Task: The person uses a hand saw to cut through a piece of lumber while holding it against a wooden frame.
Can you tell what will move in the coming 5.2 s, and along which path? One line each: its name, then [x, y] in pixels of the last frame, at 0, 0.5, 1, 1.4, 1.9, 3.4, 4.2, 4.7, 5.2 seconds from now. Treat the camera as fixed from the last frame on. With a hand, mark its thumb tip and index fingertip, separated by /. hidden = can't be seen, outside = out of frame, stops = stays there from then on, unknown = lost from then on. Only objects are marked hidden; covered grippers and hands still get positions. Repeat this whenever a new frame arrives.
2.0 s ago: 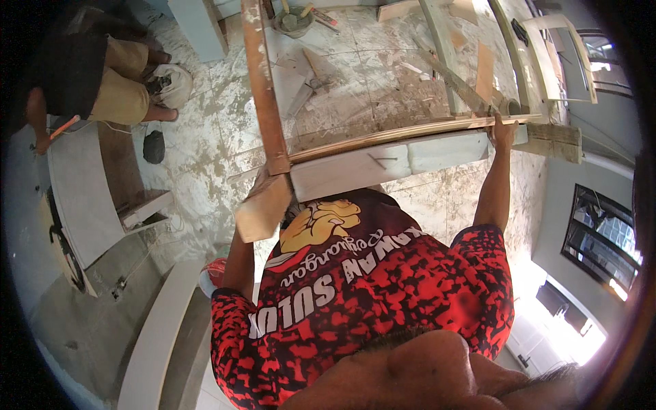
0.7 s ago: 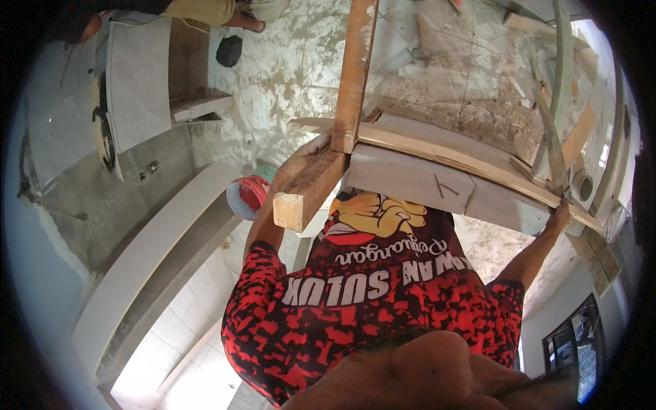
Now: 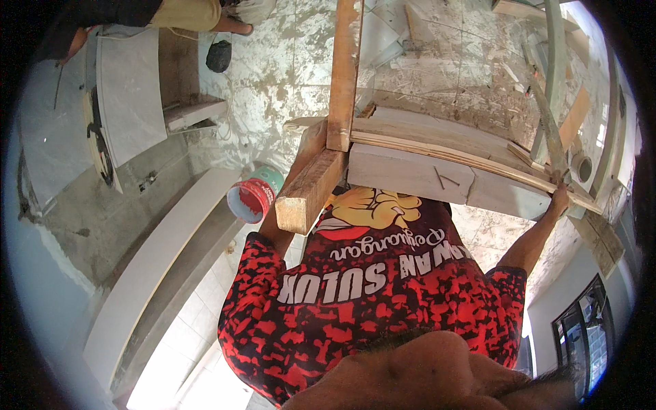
long plywood board: [456, 154] [459, 156] [474, 156] [466, 152] [465, 144] [470, 175] [449, 170] [455, 165] [449, 161]
left hand: [335, 122]/[340, 127] [332, 130]/[340, 131] [327, 129]/[330, 123] [313, 137]/[313, 127] [340, 134]/[343, 124] [365, 142]/[372, 125] [357, 142]/[363, 126] [344, 133]/[349, 121] [336, 131]/[342, 121]
right hand: [559, 184]/[560, 184] [562, 179]/[557, 178] [560, 180]/[563, 177] [553, 177]/[552, 171] [563, 176]/[574, 178] [380, 147]/[388, 130] [373, 145]/[379, 128] [381, 134]/[381, 122] [366, 130]/[365, 122]

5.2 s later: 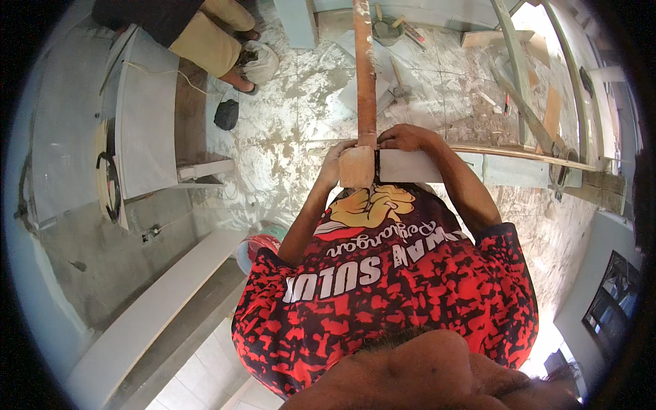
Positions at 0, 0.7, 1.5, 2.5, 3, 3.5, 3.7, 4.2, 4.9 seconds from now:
hand saw: [534, 125] [534, 125] [534, 125] [534, 125] [534, 125] [534, 125] [496, 111] [488, 106] [532, 129]
long plywood board: [463, 150] [470, 148] [504, 153] [501, 154] [455, 148] [452, 123] stops
left hand: [355, 157]/[359, 148] [359, 147]/[364, 143] [379, 147]/[381, 142] [392, 152]/[395, 144] [359, 151]/[367, 145] [279, 184]/[290, 183] [335, 164]/[341, 164] [462, 167]/[468, 113] [460, 162]/[466, 124]
right hand: [384, 147]/[381, 143] [390, 145]/[386, 141] [404, 141]/[405, 137] [411, 147]/[415, 138] [471, 134]/[472, 118] [546, 171]/[553, 163] [537, 161]/[547, 155] [533, 151]/[542, 152] [553, 177]/[562, 181]

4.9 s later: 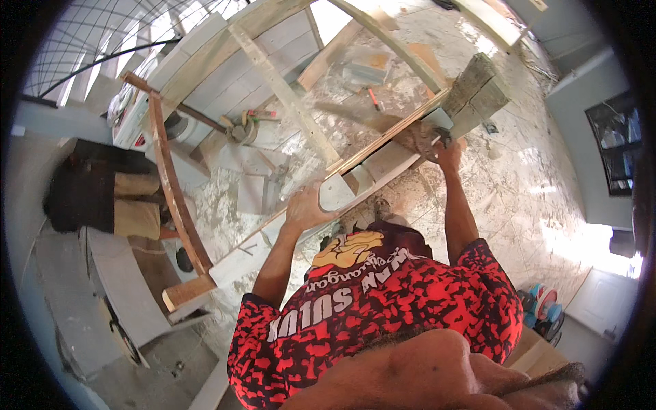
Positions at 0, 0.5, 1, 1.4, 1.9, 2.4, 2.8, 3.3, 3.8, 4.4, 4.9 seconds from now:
hand saw: [390, 125] [423, 133] [438, 155] [453, 187] [424, 155] [314, 128] [316, 129] [337, 144] [326, 152] [318, 153] [329, 164]
long plywood board: [330, 176] [330, 176] [330, 176] [330, 189] [332, 191] [325, 201] [330, 198] stops
left hand: [337, 212]/[323, 180] [333, 219]/[320, 184] [331, 207]/[321, 182] [336, 197]/[333, 183] [346, 206]/[338, 181] [323, 204]/[317, 195] [332, 192]/[334, 187] [334, 190]/[341, 184] [336, 190]/[343, 183] [337, 188]/[348, 178] [344, 179]/[345, 177]
right hand: [438, 141]/[449, 135] [449, 179]/[452, 177] [460, 211]/[462, 208] [471, 260]/[473, 255] [475, 237]/[473, 227] [424, 160]/[429, 144] [425, 162]/[431, 146] [422, 191]/[432, 174] [426, 194]/[435, 181] [419, 193]/[429, 179] [411, 209]/[423, 195]

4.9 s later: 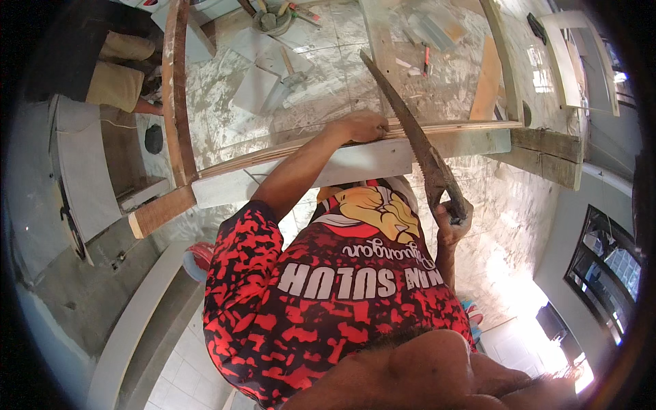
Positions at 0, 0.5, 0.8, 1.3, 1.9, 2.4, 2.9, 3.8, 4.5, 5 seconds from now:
hand saw: [416, 136] [411, 138] [436, 136] [424, 146] [420, 154] [427, 151] [427, 148] [409, 164] [409, 168] [424, 160]
long plywood board: [354, 139] [355, 133] [358, 132] [363, 130] [369, 130] [381, 127] [376, 123] [382, 126] [382, 129] [365, 131]
right hand: [439, 207]/[454, 198] [426, 210]/[433, 205] [437, 215]/[443, 212] [432, 226]/[437, 220] [422, 228]/[427, 223] [419, 221]/[428, 210] [422, 218]/[429, 209] [409, 233]/[417, 226] [411, 240]/[418, 235] [424, 239]/[432, 234]

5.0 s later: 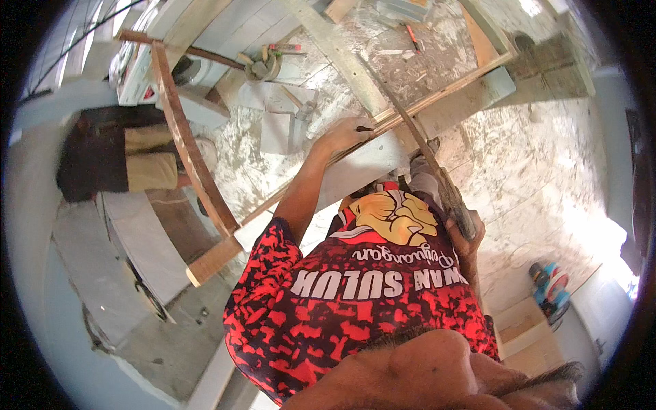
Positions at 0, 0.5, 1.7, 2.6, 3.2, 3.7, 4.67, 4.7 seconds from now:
hand saw: [420, 141] [432, 119] [428, 118] [425, 121] [412, 140] [411, 152] [423, 173] [423, 173]
long plywood board: [355, 138] [356, 143] [357, 143] [360, 140] [362, 137] [370, 132] [377, 118] [376, 118]
left hand: [372, 135]/[372, 128] [381, 135]/[377, 129] [381, 133]/[379, 129] [381, 134]/[378, 128] [381, 132]/[378, 125] [385, 128]/[380, 123] [370, 117]/[370, 116] [370, 118]/[370, 117]
right hand: [449, 222]/[458, 213] [467, 204]/[476, 204] [462, 200]/[472, 200] [461, 201]/[468, 197] [449, 218]/[456, 210] [443, 229]/[451, 222] [444, 243]/[450, 236] [444, 242]/[450, 236]

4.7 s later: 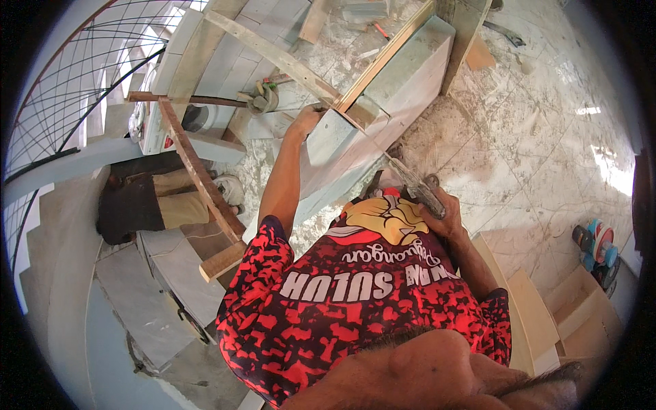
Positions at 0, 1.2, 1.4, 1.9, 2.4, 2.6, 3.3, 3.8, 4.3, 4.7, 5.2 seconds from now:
hand saw: [375, 142] [393, 148] [399, 139] [338, 78] [299, 40] [301, 35] [297, 38] [325, 24] [320, 35] [312, 33] [293, 8]
left hand: [329, 113]/[332, 113] [329, 102]/[334, 100] [325, 99]/[329, 99] [307, 83]/[320, 86] [296, 43]/[300, 39] [304, 32]/[309, 30] [284, 31]/[290, 32] [317, 18]/[320, 20] [309, 32]/[312, 36] [300, 25]/[304, 30] outside/[294, 4]
right hand: [422, 208]/[426, 199] [437, 207]/[441, 201] [441, 198]/[445, 191] [401, 111]/[394, 99] [407, 54]/[394, 33] [487, 116]/[491, 102] [490, 163]/[492, 160] [405, 99]/[405, 87] [491, 208]/[493, 205] [479, 165]/[481, 162] [496, 175]/[497, 172]

